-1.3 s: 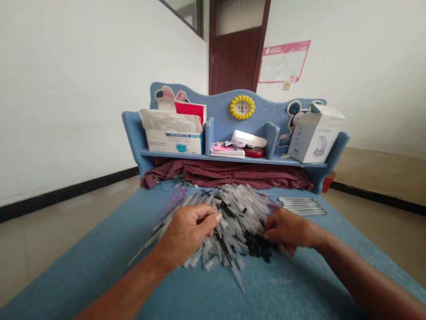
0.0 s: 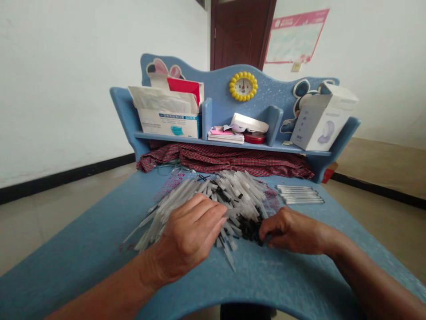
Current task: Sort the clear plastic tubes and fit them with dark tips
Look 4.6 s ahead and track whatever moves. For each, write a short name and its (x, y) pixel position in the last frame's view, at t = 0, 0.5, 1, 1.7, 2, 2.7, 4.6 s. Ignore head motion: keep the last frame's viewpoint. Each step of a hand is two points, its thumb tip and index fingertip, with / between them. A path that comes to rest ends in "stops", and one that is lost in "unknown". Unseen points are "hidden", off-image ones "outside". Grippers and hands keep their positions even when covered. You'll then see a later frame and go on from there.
clear plastic pen tube: (244, 232) (240, 229) (236, 226) (224, 211) (219, 200) stops
left hand: (224, 221)/(231, 217) (224, 221)/(229, 219) (230, 234)/(235, 232) (222, 219)/(225, 219) (217, 211)/(218, 210) (219, 212)/(219, 212) (216, 214)/(222, 211)
right hand: (276, 245)/(265, 250) (269, 243)/(262, 248) (256, 230)/(258, 229) (254, 242)/(255, 246) (259, 253)/(259, 258) (266, 253)/(260, 252) (288, 189)/(288, 192)

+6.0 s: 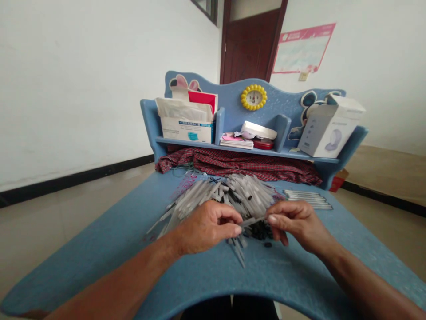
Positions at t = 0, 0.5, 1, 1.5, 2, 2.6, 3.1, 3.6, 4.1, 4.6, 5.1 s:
clear plastic pen tube: (246, 223) (240, 210) (248, 227) (251, 236) (251, 237) stops
small black pen tip: hidden hidden (271, 226) (266, 231) (265, 232) (264, 238) (263, 234) (262, 236) (263, 234) stops
left hand: (241, 233)/(242, 234) (241, 218)/(243, 214) (248, 239)/(247, 237) (249, 248)/(249, 249) (247, 249)/(248, 250) (250, 252)/(249, 253) stops
right hand: (269, 219)/(268, 224) (277, 249)/(272, 249) (272, 235)/(274, 233) (267, 239)/(270, 236) (267, 240)/(268, 238) (264, 245)/(266, 245) (265, 241)/(263, 239) (264, 239)/(267, 247) (263, 238)/(266, 246) (266, 232)/(270, 248) (264, 235)/(270, 250)

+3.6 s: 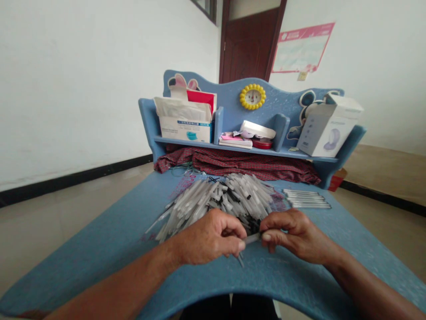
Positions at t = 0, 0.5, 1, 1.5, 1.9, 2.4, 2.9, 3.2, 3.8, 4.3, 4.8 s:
clear plastic pen tube: (250, 239) (249, 237) (249, 237) (250, 238) (249, 237) (251, 239) (250, 241) (245, 253) (225, 211) (204, 181) (199, 181)
small black pen tip: (261, 236) (261, 233) (263, 232) (263, 233) (263, 233) hidden hidden hidden (230, 171) (185, 156) (179, 158)
left hand: (245, 250)/(245, 254) (244, 249)/(244, 251) (244, 250)/(244, 251) (245, 250)/(245, 252) (246, 250)/(245, 251) (248, 249)/(247, 250) (249, 257)/(239, 265) (248, 271)/(236, 277) (235, 209)/(230, 216) (209, 178)/(209, 183) (204, 176)/(204, 182)
right hand: (263, 239)/(265, 246) (261, 237)/(265, 245) (264, 231)/(268, 247) (263, 234)/(269, 249) (264, 235)/(269, 250) (261, 237)/(271, 253) (266, 230)/(276, 250) (263, 239)/(275, 257) (261, 219)/(266, 229) (253, 220)/(255, 223) (229, 207)/(234, 213)

